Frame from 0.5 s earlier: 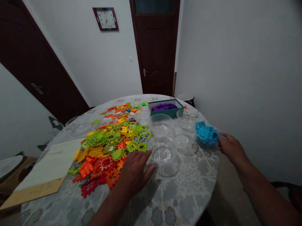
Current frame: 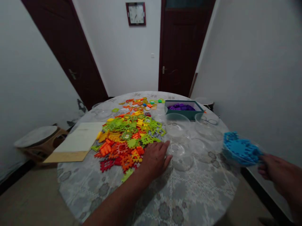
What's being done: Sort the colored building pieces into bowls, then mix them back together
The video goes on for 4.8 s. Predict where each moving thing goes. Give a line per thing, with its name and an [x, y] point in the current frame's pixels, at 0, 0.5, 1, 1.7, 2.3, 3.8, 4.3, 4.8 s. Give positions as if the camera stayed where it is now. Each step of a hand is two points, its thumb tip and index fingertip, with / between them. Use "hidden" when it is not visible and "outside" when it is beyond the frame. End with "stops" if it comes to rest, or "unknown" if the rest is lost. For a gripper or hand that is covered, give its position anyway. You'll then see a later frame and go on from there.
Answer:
clear plastic bowl: [210, 132] [190, 118] [136, 121] [134, 117] [208, 105] [224, 142] stops
bunch of blue building pieces: [209, 131] [188, 118] [133, 127] [130, 134] [130, 134] [136, 126] [140, 124] [139, 125]
pile of multicolored building pieces: [128, 141] [129, 139] [126, 143] [126, 143] [126, 143] [132, 143] stops
left hand: [170, 157]/[170, 144] [139, 187]/[140, 161] [136, 176]/[133, 158] [135, 174]/[131, 157] [130, 167]/[129, 154] [136, 137]/[135, 133] [143, 125]/[140, 121] [144, 128]/[141, 126]

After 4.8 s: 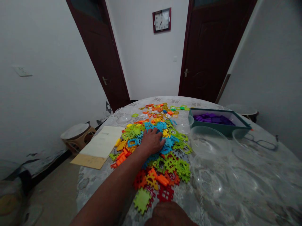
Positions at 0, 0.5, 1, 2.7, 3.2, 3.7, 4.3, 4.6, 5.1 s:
bunch of blue building pieces: [159, 136] [155, 142] stops
teal cardboard box: [217, 122] [217, 122] [217, 122] hidden hidden [211, 106] [157, 116] [152, 117] [148, 116]
bunch of purple building pieces: [214, 119] [214, 119] [214, 119] hidden hidden [208, 101] [155, 118] [151, 118] [147, 135]
left hand: [165, 140]/[162, 136] [149, 149]/[148, 142] [140, 154]/[138, 144] [133, 160]/[133, 150] [133, 160]/[134, 151] [132, 154]/[132, 146] [134, 135]/[137, 134] [128, 128]/[134, 132] [128, 127]/[136, 125]
right hand: outside outside [156, 216]/[146, 205] unknown

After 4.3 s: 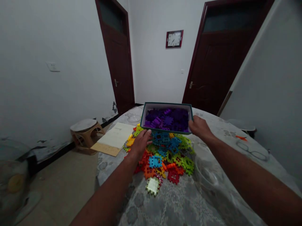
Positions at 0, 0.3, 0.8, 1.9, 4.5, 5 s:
teal cardboard box: [167, 118] [162, 119] [158, 118] [162, 114] hidden hidden
bunch of purple building pieces: [167, 119] [162, 119] [158, 133] [162, 145] stops
left hand: [151, 130]/[151, 130] [143, 125]/[145, 130] [142, 124]/[148, 124] unknown
right hand: [191, 121]/[191, 123] [184, 122]/[183, 121] [179, 122]/[180, 120] [184, 119]/[184, 113] unknown

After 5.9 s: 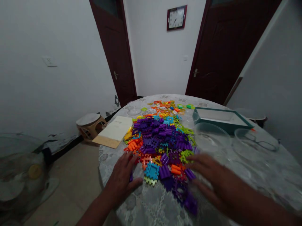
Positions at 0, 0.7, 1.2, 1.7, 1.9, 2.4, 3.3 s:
bunch of purple building pieces: [160, 139] [160, 139] [159, 136] [163, 137] [165, 137] [168, 137] [164, 136]
pile of multicolored building pieces: [159, 148] [160, 147] [159, 143] stops
left hand: [139, 178]/[137, 156] [153, 178]/[154, 159] [161, 172]/[161, 154] [156, 149]/[154, 138] [164, 137]/[160, 130] [178, 131]/[173, 124] [152, 142]/[149, 133]
right hand: [197, 177]/[187, 164] [178, 185]/[171, 181] [171, 167]/[166, 163] [171, 176]/[163, 167] [171, 176]/[163, 167] [172, 176]/[163, 167] [174, 175]/[167, 172]

